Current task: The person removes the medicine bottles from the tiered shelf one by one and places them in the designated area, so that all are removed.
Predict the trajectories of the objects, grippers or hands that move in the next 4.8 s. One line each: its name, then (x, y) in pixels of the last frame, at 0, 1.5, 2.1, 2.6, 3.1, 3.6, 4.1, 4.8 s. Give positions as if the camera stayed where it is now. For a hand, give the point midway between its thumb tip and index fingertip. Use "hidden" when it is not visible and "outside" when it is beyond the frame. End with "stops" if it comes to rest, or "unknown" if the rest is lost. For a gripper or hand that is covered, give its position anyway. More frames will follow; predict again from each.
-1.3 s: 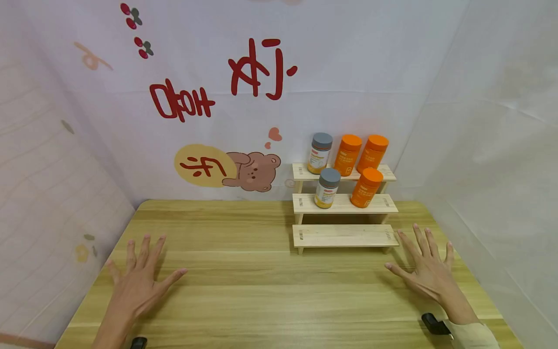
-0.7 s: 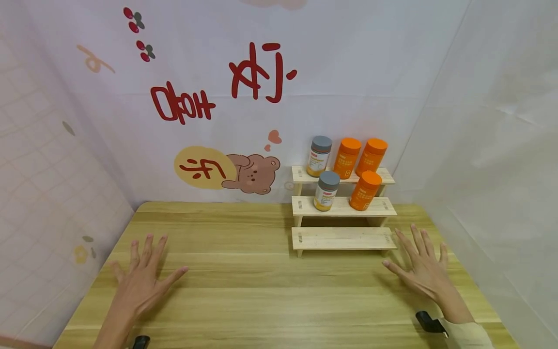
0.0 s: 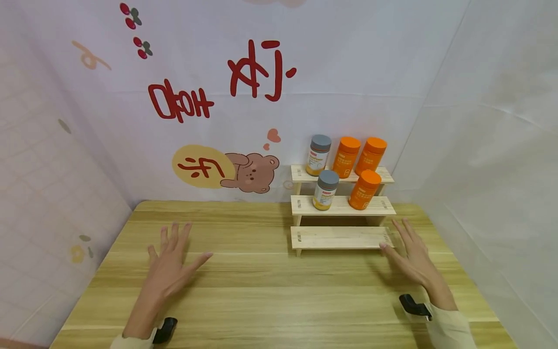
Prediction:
left hand: (195, 238) (238, 202) (260, 186) (272, 175) (286, 161) (298, 151) (308, 150) (321, 153)

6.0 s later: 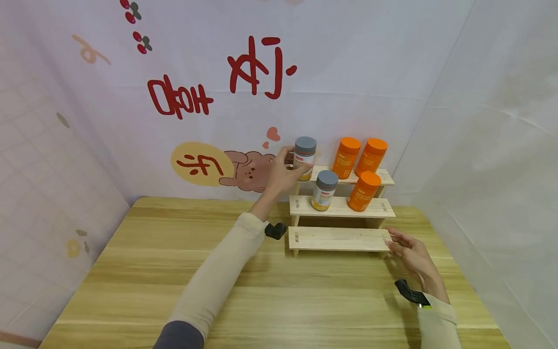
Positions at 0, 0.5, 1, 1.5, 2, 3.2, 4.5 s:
white medicine bottle with gray cap: (303, 159) (292, 164) (275, 175) (264, 188) (257, 200) (255, 211) (254, 211)
left hand: (306, 156) (293, 162) (277, 172) (265, 186) (257, 199) (253, 211) (259, 184)

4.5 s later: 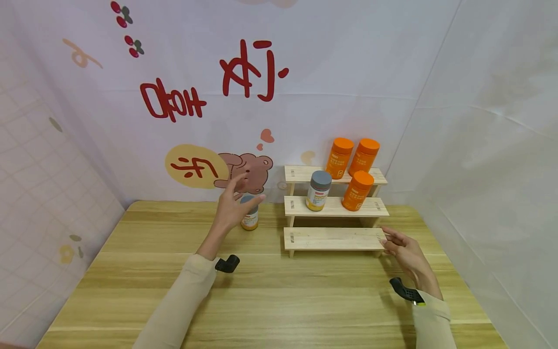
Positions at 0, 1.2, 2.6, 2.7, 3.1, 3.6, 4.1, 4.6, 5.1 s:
orange medicine bottle: (339, 159) (339, 159) (339, 159) (339, 159) (339, 159) (337, 159) (324, 157) (312, 157) (302, 158)
left hand: (254, 185) (294, 165) (335, 152) (336, 152) (342, 152) (341, 153) (328, 150) (315, 150) (305, 152)

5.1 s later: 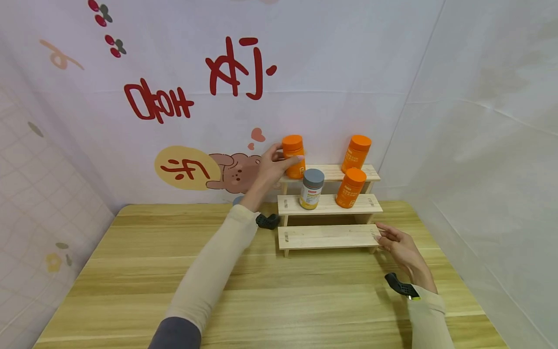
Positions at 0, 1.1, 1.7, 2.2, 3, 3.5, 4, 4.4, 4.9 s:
orange medicine bottle: (294, 157) (266, 170) (244, 180) (225, 190) (213, 211) (211, 217) stops
left hand: (297, 150) (267, 165) (244, 176) (226, 185) (213, 207) (211, 214) (213, 216) (214, 215) (209, 208)

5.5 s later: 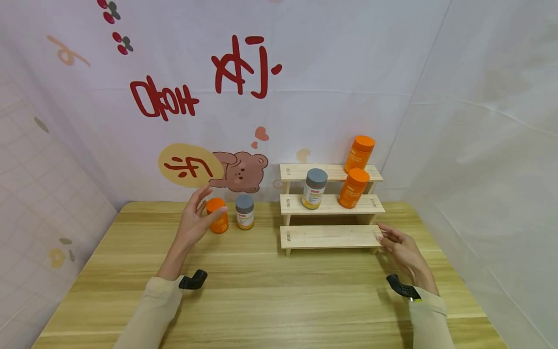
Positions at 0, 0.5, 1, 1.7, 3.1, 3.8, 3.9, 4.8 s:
left hand: (216, 196) (226, 186) (251, 178) (294, 167) (354, 139) (363, 145) (364, 145) (370, 147)

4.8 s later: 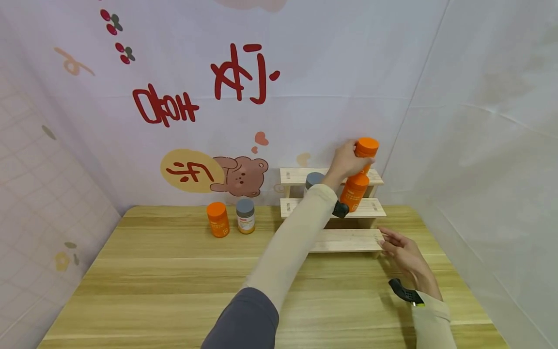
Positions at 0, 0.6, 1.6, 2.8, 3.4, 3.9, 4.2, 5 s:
orange medicine bottle: (363, 158) (358, 151) (325, 147) (291, 159) (273, 174) (259, 189) (253, 199) (242, 227)
left hand: (369, 150) (365, 142) (329, 137) (294, 150) (276, 167) (261, 184) (254, 194) (243, 223)

